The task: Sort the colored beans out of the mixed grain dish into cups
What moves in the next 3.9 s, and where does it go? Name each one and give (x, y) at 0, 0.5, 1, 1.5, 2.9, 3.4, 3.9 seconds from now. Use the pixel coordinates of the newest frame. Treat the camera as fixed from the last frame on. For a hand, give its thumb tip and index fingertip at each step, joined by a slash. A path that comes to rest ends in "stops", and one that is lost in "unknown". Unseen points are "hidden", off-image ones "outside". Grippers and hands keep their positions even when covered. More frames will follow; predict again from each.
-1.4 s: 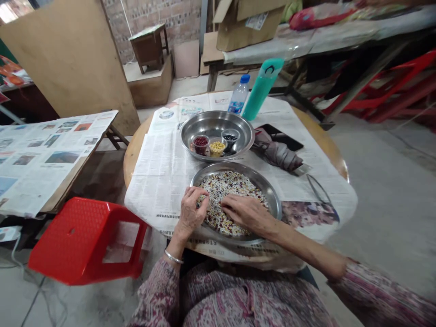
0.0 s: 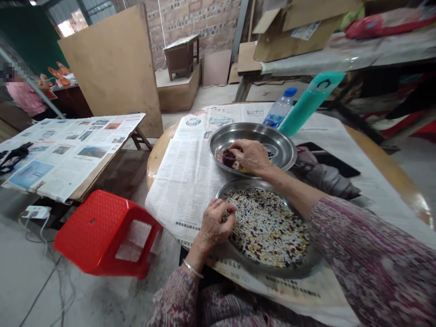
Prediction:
mixed grains and beans: (265, 226) (268, 218) (269, 223) (262, 223) (261, 221) (260, 223) (268, 220)
left hand: (231, 211)/(236, 214) (233, 208)/(238, 212) (233, 205)/(237, 202) stops
right hand: (233, 149)/(228, 150) (249, 241)/(245, 245) (234, 208)/(232, 198) (273, 210)/(265, 206) (271, 229)/(257, 228) (265, 205)/(256, 198) (228, 230)/(221, 207)

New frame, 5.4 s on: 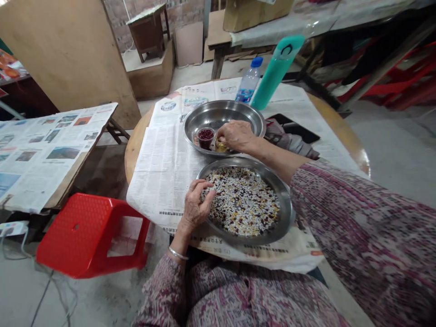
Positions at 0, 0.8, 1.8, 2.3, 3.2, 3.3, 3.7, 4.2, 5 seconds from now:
right hand: (215, 136)/(217, 138) (249, 220)/(252, 229) (235, 188)/(230, 188) (232, 203)/(221, 200) (231, 205)/(220, 206) (237, 187)/(227, 187) (221, 197)/(216, 197) (244, 211)/(233, 211) (246, 196)/(229, 193)

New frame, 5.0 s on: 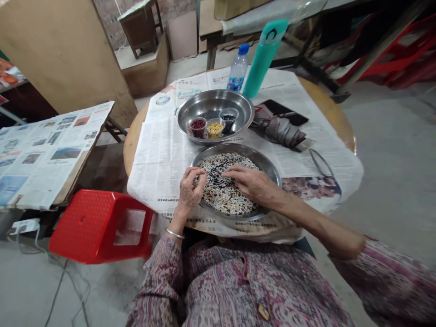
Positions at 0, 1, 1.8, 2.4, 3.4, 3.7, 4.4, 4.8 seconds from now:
left hand: (204, 176)/(207, 175) (236, 169)/(232, 163) (253, 207)/(256, 205) (240, 179)/(230, 158) (238, 178)/(243, 177) (247, 207)/(249, 209) (230, 174)/(227, 161) (247, 200)/(253, 200)
right hand: (236, 180)/(221, 178) (260, 189)/(250, 188) (265, 185)/(255, 179) (265, 185)/(255, 179) (265, 185)/(255, 183) stops

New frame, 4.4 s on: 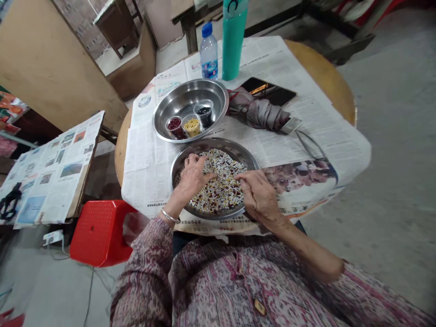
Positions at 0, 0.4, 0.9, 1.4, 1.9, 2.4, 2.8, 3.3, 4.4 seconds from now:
left hand: (212, 172)/(208, 160) (228, 199)/(235, 198) (212, 169)/(214, 164) (219, 189)/(226, 183) (230, 169)/(224, 153) (204, 186)/(207, 180) (233, 206)/(230, 175) (221, 191)/(212, 166) (236, 199)/(233, 169)
right hand: (241, 182)/(232, 182) (242, 181)/(233, 181) (243, 181)/(233, 171) (242, 181)/(233, 172) (243, 180)/(233, 172) (241, 181)/(234, 178) (240, 180)/(233, 179) stops

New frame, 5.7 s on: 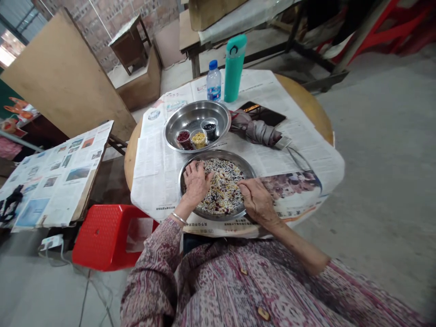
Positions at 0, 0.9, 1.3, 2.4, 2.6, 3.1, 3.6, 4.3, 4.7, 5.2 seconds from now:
left hand: (211, 171)/(204, 163) (208, 198)/(208, 185) (203, 194)/(205, 194) (195, 193)/(196, 196) (196, 193)/(197, 196) (195, 193)/(197, 197) (196, 193)/(196, 197) (194, 192)/(195, 192) (193, 191)/(192, 190) (207, 187)/(199, 174)
right hand: (241, 187)/(236, 187) (232, 190)/(227, 182) (212, 192)/(205, 174) (198, 138)/(198, 140) (193, 136)/(201, 140) (194, 138)/(200, 140) (197, 159)/(198, 163) (197, 175)/(196, 170) (210, 191)/(206, 194) (221, 175)/(215, 169)

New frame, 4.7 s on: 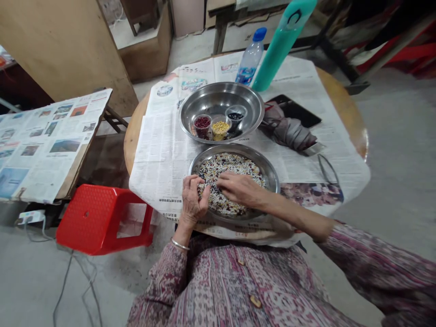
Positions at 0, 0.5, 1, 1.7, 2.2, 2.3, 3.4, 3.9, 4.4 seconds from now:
mixed grains and beans: (230, 183) (232, 184) (236, 185) (250, 186) (239, 186) (236, 183) (237, 179) (233, 181) (232, 183)
left hand: (206, 186)/(206, 185) (221, 183)/(214, 167) (254, 180)/(243, 155) (237, 214)/(252, 203) (251, 197)/(259, 177) (246, 191)/(249, 168) (228, 190)/(220, 166) (247, 193)/(251, 174) (254, 176)/(247, 159)
right hand: (222, 187)/(217, 190) (240, 172)/(232, 164) (265, 175)/(258, 162) (276, 174)/(264, 165) (277, 173)/(264, 166) (276, 173)/(263, 166) (276, 173)/(264, 166) (275, 173)/(262, 166) (281, 172)/(263, 167)

